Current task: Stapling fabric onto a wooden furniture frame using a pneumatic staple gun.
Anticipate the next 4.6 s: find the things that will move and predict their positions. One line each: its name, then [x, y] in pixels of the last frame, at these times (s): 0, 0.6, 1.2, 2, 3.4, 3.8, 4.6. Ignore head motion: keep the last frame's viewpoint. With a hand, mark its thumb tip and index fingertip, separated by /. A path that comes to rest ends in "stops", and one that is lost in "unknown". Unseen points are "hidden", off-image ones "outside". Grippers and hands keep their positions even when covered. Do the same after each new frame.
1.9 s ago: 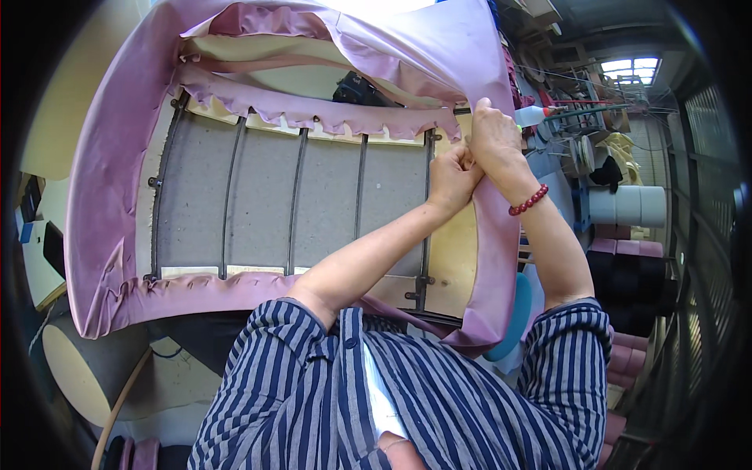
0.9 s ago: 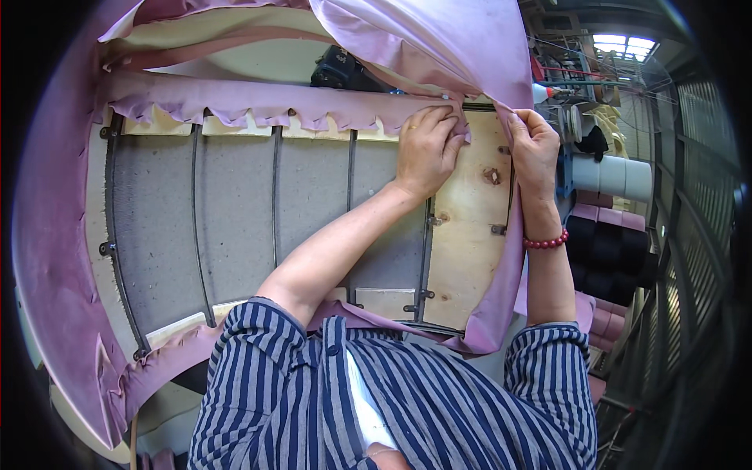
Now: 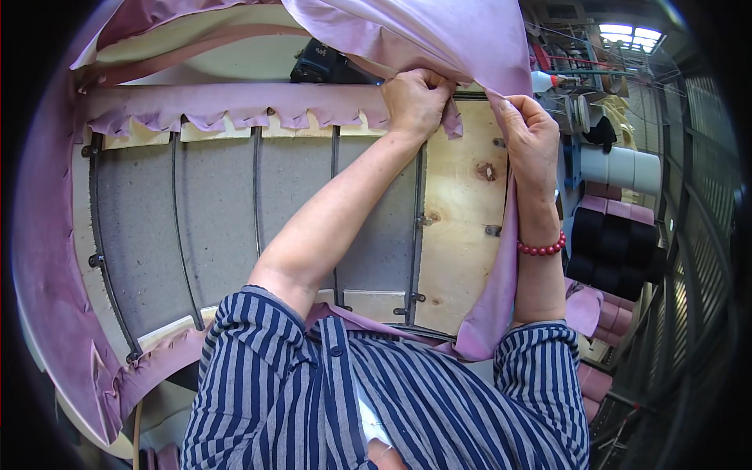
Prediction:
pink upholstery fabric cover: [468, 49] [466, 46] [469, 43] [472, 48] [477, 79] [478, 71] [470, 85]
left hand: [451, 83]/[446, 86] [447, 106]/[458, 91] [444, 97]/[459, 83] [435, 118]/[454, 109] [445, 135]/[446, 135] [459, 136]/[455, 129] [431, 110]/[433, 125]
right hand: [500, 98]/[493, 107] [500, 98]/[492, 106] [501, 98]/[493, 104] [496, 99]/[490, 107] [451, 117]/[452, 122] [456, 113]/[452, 114] [522, 139]/[505, 125]

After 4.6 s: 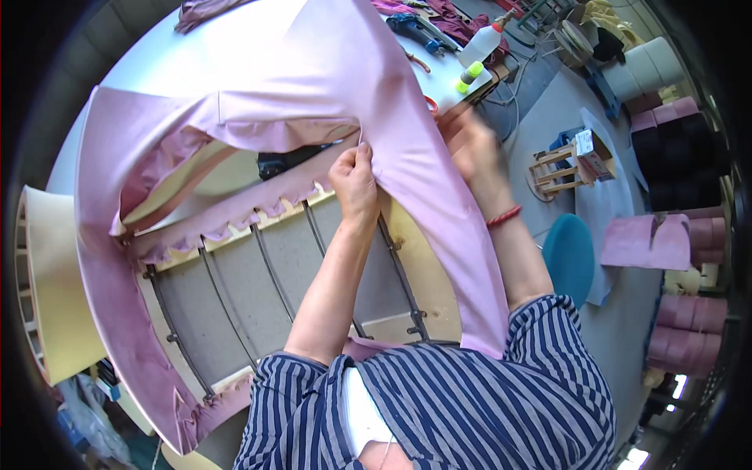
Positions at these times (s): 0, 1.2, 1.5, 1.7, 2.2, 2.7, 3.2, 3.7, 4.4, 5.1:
pink upholstery fabric cover: [382, 100] [369, 93] [365, 90] [362, 92] [356, 87] [352, 84] [354, 91] [354, 88] [351, 87] [371, 94]
left hand: [363, 144]/[374, 154] [368, 143]/[370, 149] [376, 138]/[374, 150] [378, 141]/[376, 152] [376, 144]/[376, 150] [379, 146]/[376, 153] [376, 157]/[375, 153] [380, 161]/[380, 155] stops
right hand: [460, 112]/[435, 111] [418, 158]/[393, 126] [399, 146]/[380, 133] [394, 144]/[382, 139] [380, 136]/[375, 137] [378, 131]/[378, 131] [372, 135]/[371, 135] [371, 135]/[369, 132] [368, 133]/[367, 132] [432, 44]/[432, 47]

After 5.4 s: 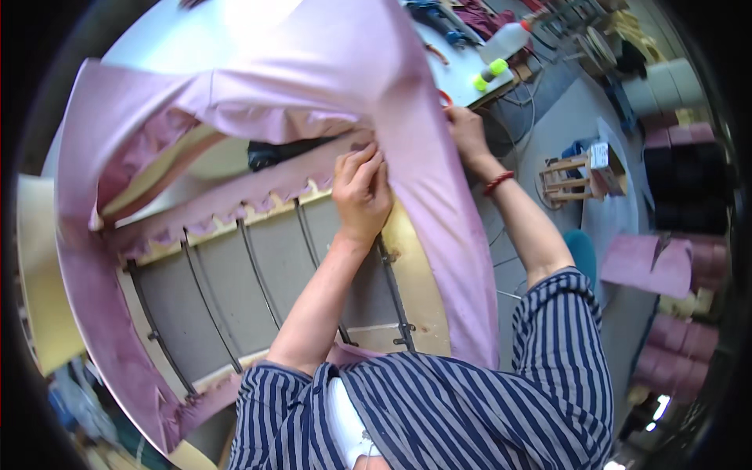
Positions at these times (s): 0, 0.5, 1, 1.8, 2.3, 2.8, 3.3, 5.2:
blue pneumatic staple gun: [282, 152] [282, 152] [282, 152] [282, 152] [305, 144] [455, 151] [387, 184] [457, 83]
pink upholstery fabric cover: [391, 92] [378, 100] [385, 96] [390, 89] [390, 81] [377, 74] [390, 72] [374, 68]
left hand: [381, 164]/[381, 155] [371, 164]/[372, 154] [380, 166]/[379, 157] [383, 163]/[383, 153] [392, 160]/[390, 149] [398, 162]/[394, 152] [403, 161]/[398, 150] [404, 161]/[399, 154]
right hand: [442, 118]/[442, 112] [387, 115]/[388, 113] [369, 140]/[368, 132] [411, 142]/[407, 133] [409, 138]/[403, 128] [436, 135]/[427, 124] [590, 188]/[583, 134] [503, 69]/[515, 72]

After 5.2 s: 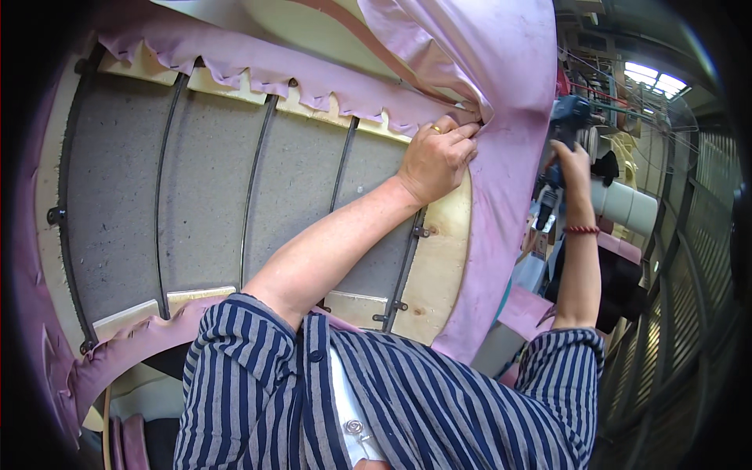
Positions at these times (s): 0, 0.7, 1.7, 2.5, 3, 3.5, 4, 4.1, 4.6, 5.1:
pink upholstery fabric cover: [513, 80] [515, 92] [514, 77] [512, 72] [508, 70] [507, 72] [498, 77] [497, 77] [499, 71] [497, 71]
right hand: [555, 140]/[556, 146] [496, 99]/[493, 98] [489, 137]/[490, 135] [500, 132]/[491, 128] [491, 132]/[486, 132] [489, 132]/[486, 126] [471, 129]/[466, 129] [471, 129]/[466, 128] [468, 124]/[468, 123] [464, 130]/[465, 126]

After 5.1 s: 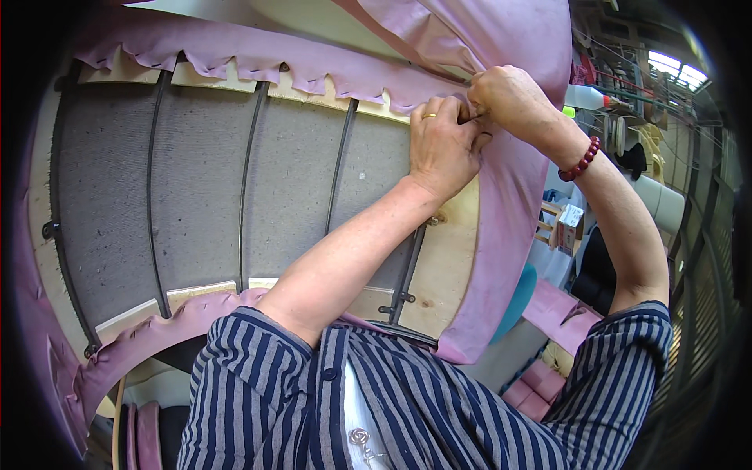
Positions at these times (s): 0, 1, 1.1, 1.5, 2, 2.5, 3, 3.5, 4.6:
blue pneumatic staple gun: hidden hidden hidden hidden hidden [639, 197] [550, 140] [544, 134] [545, 145]
pink upholstery fabric cover: [517, 42] [519, 65] [529, 69] [512, 68] [518, 68] [526, 58] [523, 19] [526, 13] [536, 19]
left hand: [483, 140]/[490, 123] [476, 134]/[476, 115] [479, 135]/[479, 116] [466, 134]/[463, 111] [469, 134]/[467, 111] [480, 132]/[476, 114] [487, 130]/[484, 114] [488, 132]/[487, 118] [491, 135]/[470, 129]
right hand: [485, 109]/[485, 105] [583, 91]/[577, 84] [565, 112]/[561, 108] [504, 111]/[506, 103] [505, 87]/[505, 78] [619, 206]/[620, 197] [548, 172]/[548, 162] [534, 162]/[542, 153] [540, 182]/[545, 173]

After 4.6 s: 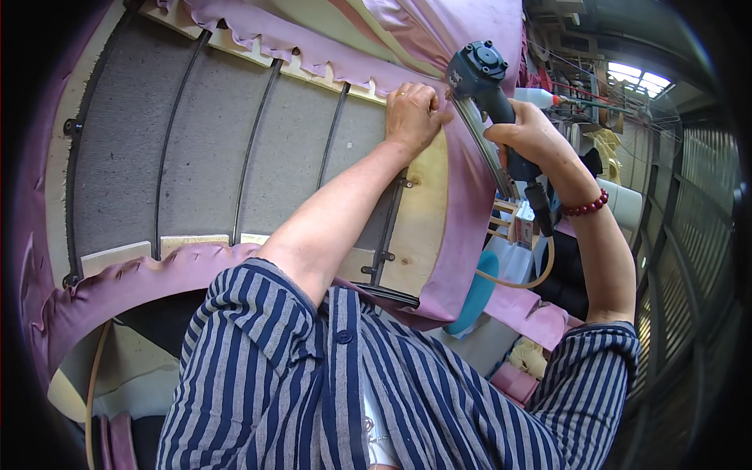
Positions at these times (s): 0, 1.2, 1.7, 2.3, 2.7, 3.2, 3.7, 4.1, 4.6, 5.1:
blue pneumatic staple gun: [492, 107] [541, 139] [546, 167] [548, 170] [527, 156] [503, 134] [502, 134] [500, 129] [523, 124] [389, 90]
pink upholstery fabric cover: [482, 23] [480, 45] [486, 52] [490, 55] [492, 58] [487, 43] [485, 42] [486, 38] [487, 34] [478, 32]
left hand: [449, 115]/[432, 110] [446, 115]/[433, 112] [468, 151]/[452, 149] [448, 143]/[446, 155] [442, 159]/[441, 155] [444, 149]/[434, 140] [440, 127]/[441, 134] [460, 153]/[437, 155] [460, 142]/[450, 148] [450, 140]/[444, 145]
right hand: [492, 133]/[495, 129] [535, 155]/[536, 157] [539, 191]/[537, 183] [533, 194]/[532, 189] [515, 181]/[517, 178] [495, 158]/[502, 155] [493, 158]/[501, 155] [493, 155]/[500, 152] [514, 152]/[515, 144] [392, 123]/[384, 72]

